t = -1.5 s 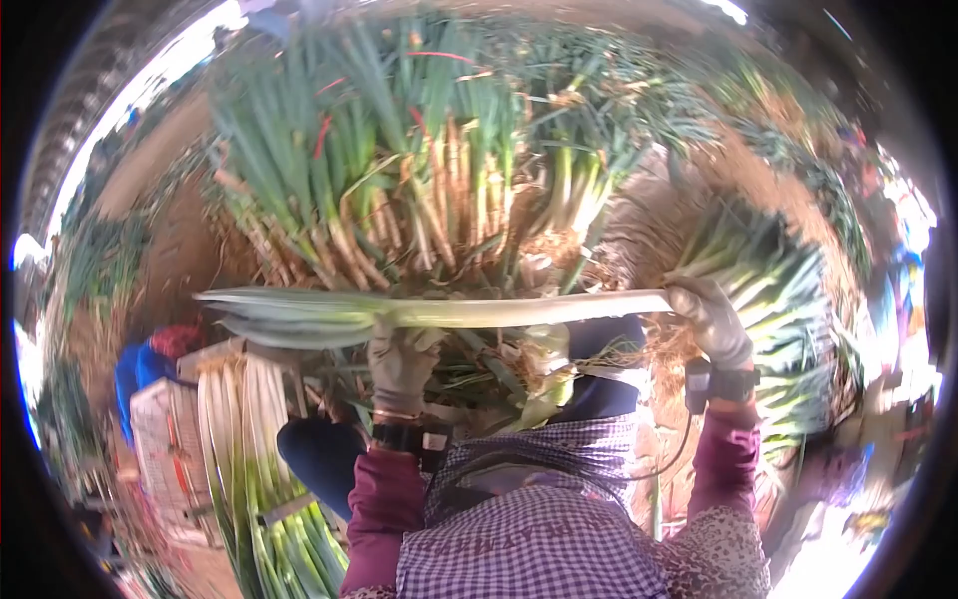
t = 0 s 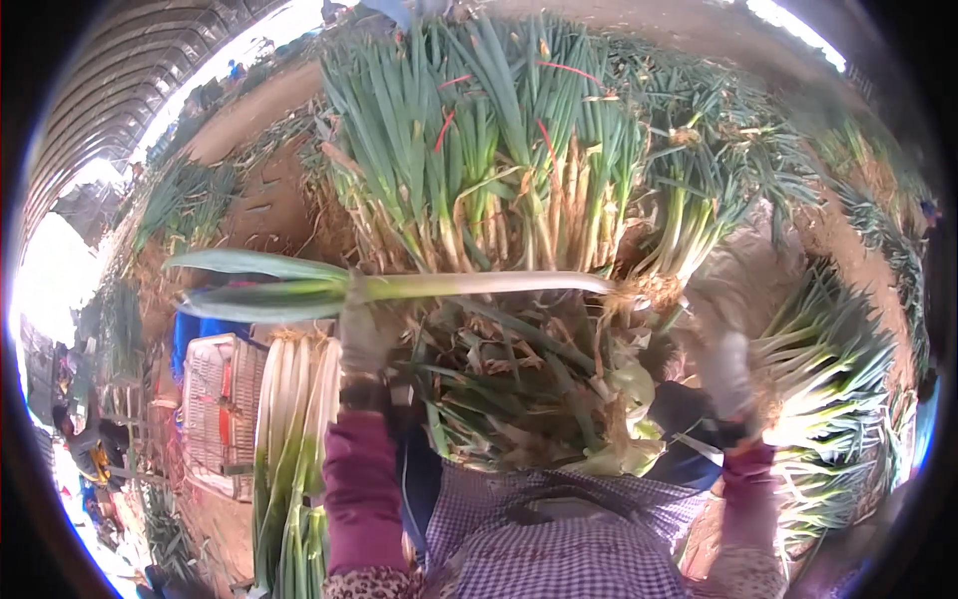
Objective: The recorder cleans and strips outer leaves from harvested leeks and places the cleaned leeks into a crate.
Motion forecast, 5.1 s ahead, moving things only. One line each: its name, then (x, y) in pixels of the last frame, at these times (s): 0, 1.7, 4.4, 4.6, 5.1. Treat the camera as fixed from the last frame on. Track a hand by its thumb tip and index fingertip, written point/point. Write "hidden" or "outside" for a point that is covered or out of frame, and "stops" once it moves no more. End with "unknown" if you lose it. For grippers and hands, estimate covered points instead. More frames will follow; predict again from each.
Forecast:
leek with long white stalk: (407, 286) (587, 384) (813, 389) (822, 394) hidden
left hand: (360, 271)/(378, 265) (525, 370)/(535, 348) (595, 382)/(606, 369) (570, 432)/(586, 424) (571, 465)/(577, 459)
right hand: (681, 326)/(688, 296) (719, 308)/(714, 296) (747, 414)/(749, 418) (770, 420)/(772, 421) (556, 371)/(561, 337)

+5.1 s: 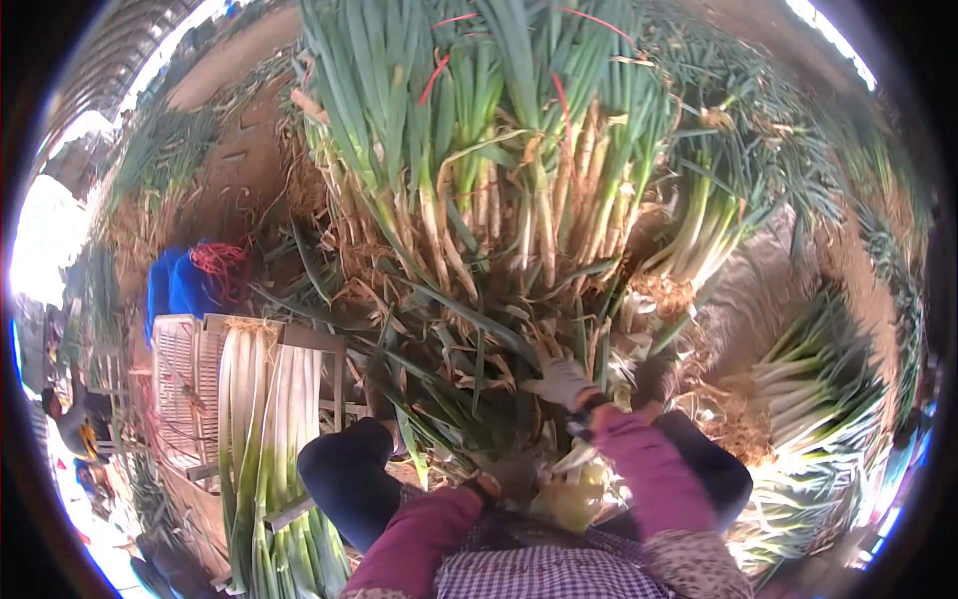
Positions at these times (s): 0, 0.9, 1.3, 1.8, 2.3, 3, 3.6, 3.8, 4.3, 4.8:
thick leek with broad green leaves: (531, 150) (531, 150) (503, 139) (421, 254) (301, 345) (299, 347) (276, 354) (279, 338) (292, 361) (268, 374)
left hand: (538, 482)/(545, 473) (487, 378)/(495, 359) (440, 386)/(442, 360) (443, 310)/(444, 296) (319, 297)/(338, 278) (300, 309)/(317, 287) (263, 301)/(302, 278) (236, 305)/(270, 285) (284, 300)/(301, 289) (257, 306)/(275, 305)
right hand: (531, 386)/(541, 345) (537, 279)/(539, 270) (520, 259)/(531, 254) (522, 413)/(530, 406) (415, 380)/(417, 359) (420, 337)/(422, 328) (404, 370)/(410, 355) (585, 405)/(588, 402) (402, 340)/(405, 341) (377, 394)/(353, 352)

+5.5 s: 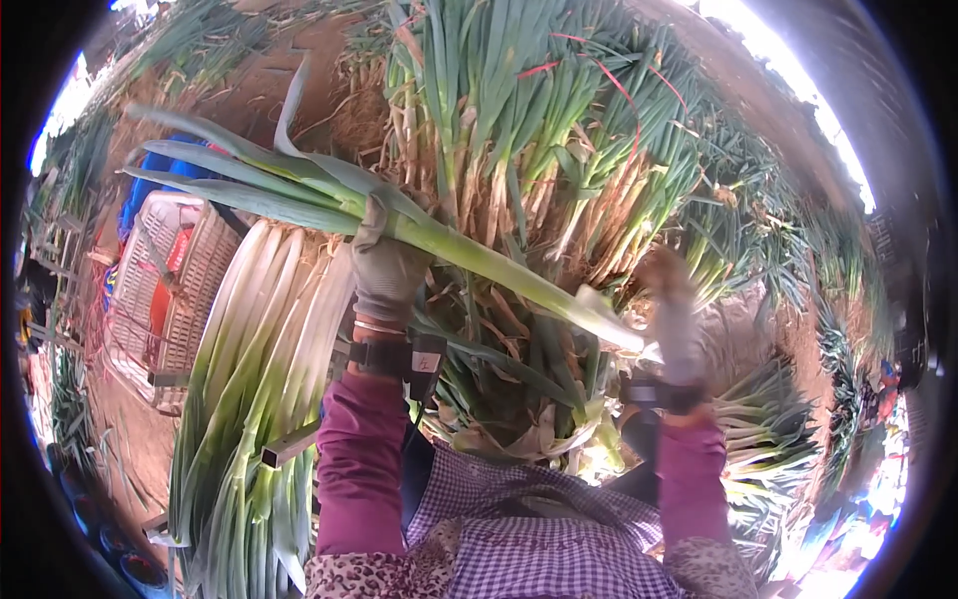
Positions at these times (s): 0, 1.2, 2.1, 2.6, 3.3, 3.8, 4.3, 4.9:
thick leek with broad green leaves: (419, 234) (406, 253) (381, 263) (407, 252) (408, 196) (420, 224) (442, 226) (446, 246)
left hand: (375, 198)/(392, 184) (342, 200)/(385, 194) (309, 201)/(349, 199) (340, 190)/(369, 186) (342, 174)/(365, 167) (379, 200)/(400, 191) (388, 202)/(406, 193) (382, 219)/(400, 201)
right hand: (650, 274)/(650, 253) (458, 297)/(466, 257) (626, 344)/(588, 339) (555, 411)/(548, 385) (628, 416)/(627, 392) (547, 214)/(545, 194) (523, 248)/(534, 242) (595, 240)/(583, 236)

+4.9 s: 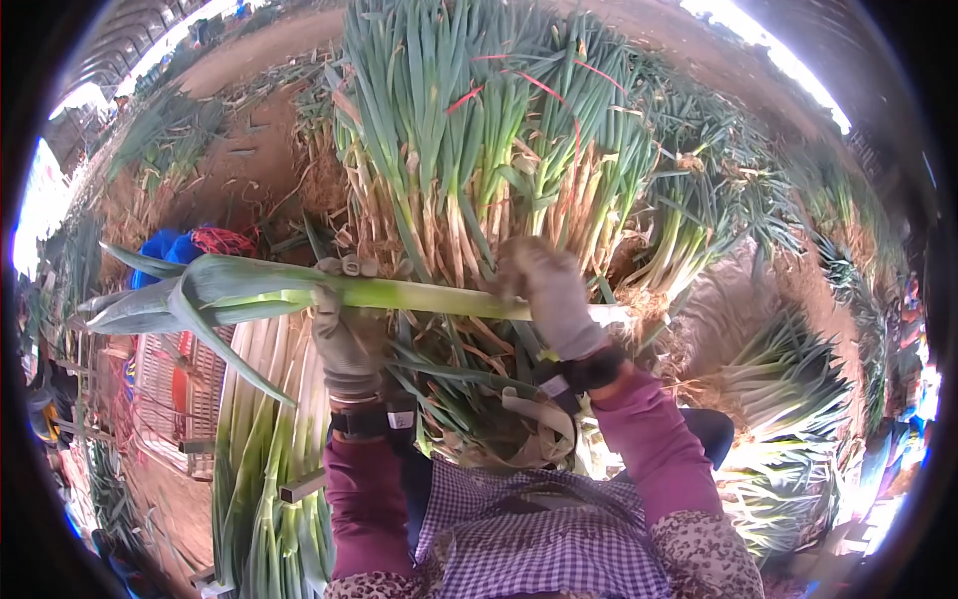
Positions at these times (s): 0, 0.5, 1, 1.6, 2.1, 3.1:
thick leek with broad green leaves: (382, 294) (382, 264) (370, 266) (409, 278) (452, 261) (443, 309)
left hand: (324, 284)/(338, 264) (278, 267)/(290, 263) (285, 276)/(289, 273) (325, 262)/(338, 263) (442, 249)/(423, 234) (425, 299)/(398, 277)
right hand: (518, 252)/(509, 252) (678, 290)/(675, 275) (706, 277)/(707, 263) (666, 282)/(668, 265) (707, 268)/(710, 251) (547, 324)/(550, 312)

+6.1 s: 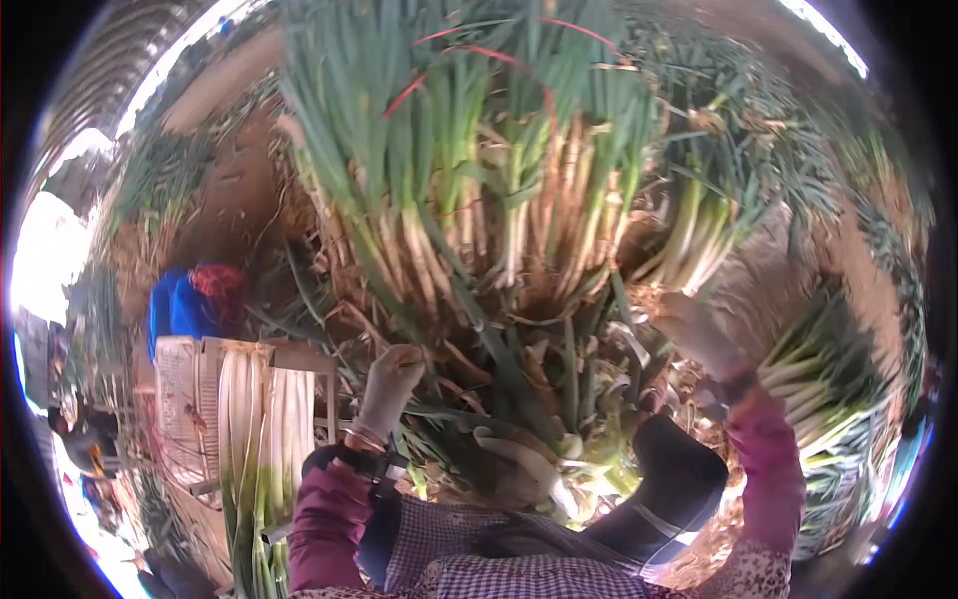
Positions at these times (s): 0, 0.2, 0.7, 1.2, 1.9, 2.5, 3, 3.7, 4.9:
leek with green leaves: hidden (411, 206) (423, 230) (403, 368) (299, 366) (298, 373) (346, 371) (315, 370) (288, 383)
left hand: (414, 367)/(417, 356) (405, 387)/(404, 372) (378, 400)/(376, 378) (411, 339)/(434, 330) (268, 360)/(278, 339) (279, 367)/(284, 348) (308, 359)/(305, 344) (266, 361)/(275, 347) (239, 389)/(259, 344)
right hand: (667, 328)/(657, 318) (441, 302)/(448, 299) (471, 358)/(476, 352) (566, 536)/(577, 509) (454, 447)/(444, 435) (461, 424)/(456, 392) (337, 392)/(336, 371) (339, 405)/(355, 387) (412, 446)/(400, 416)

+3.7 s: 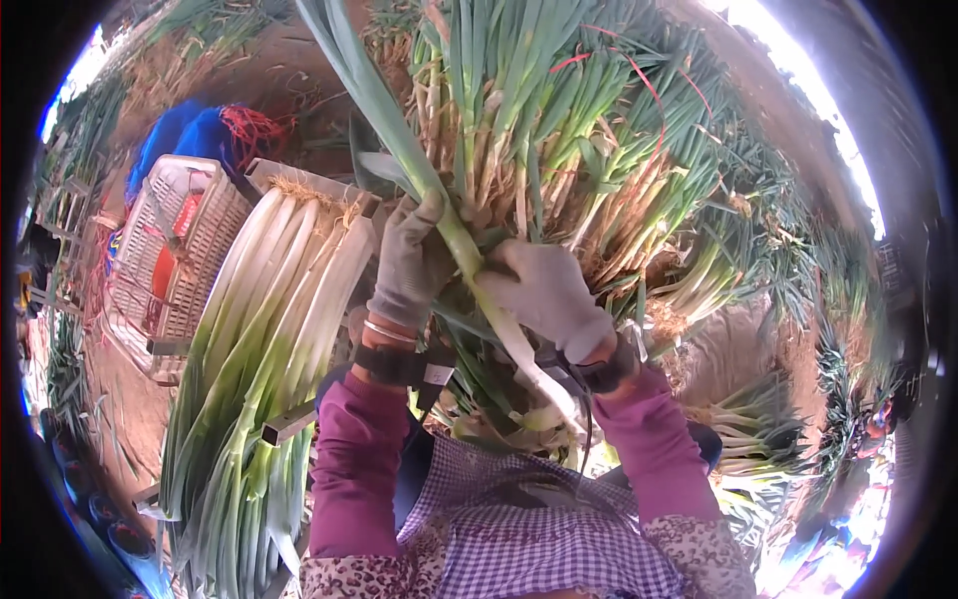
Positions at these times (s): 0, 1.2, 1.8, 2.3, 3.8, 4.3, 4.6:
leek with green leaves: (454, 235) (410, 237) (390, 240) (413, 211) (407, 218) (391, 236) (375, 222)
left hand: (433, 196)/(442, 189) (397, 207)/(437, 174) (373, 175)/(373, 178) (407, 178)/(398, 181) (415, 192)/(413, 194) (381, 193)/(376, 203) (384, 205)/(381, 212)
right hand: (484, 278)/(495, 269) (509, 350)/(497, 319) (563, 409)/(560, 405) (506, 287)/(518, 264) (528, 332)/(539, 325) (543, 380)/(541, 358) (527, 296)/(527, 283)

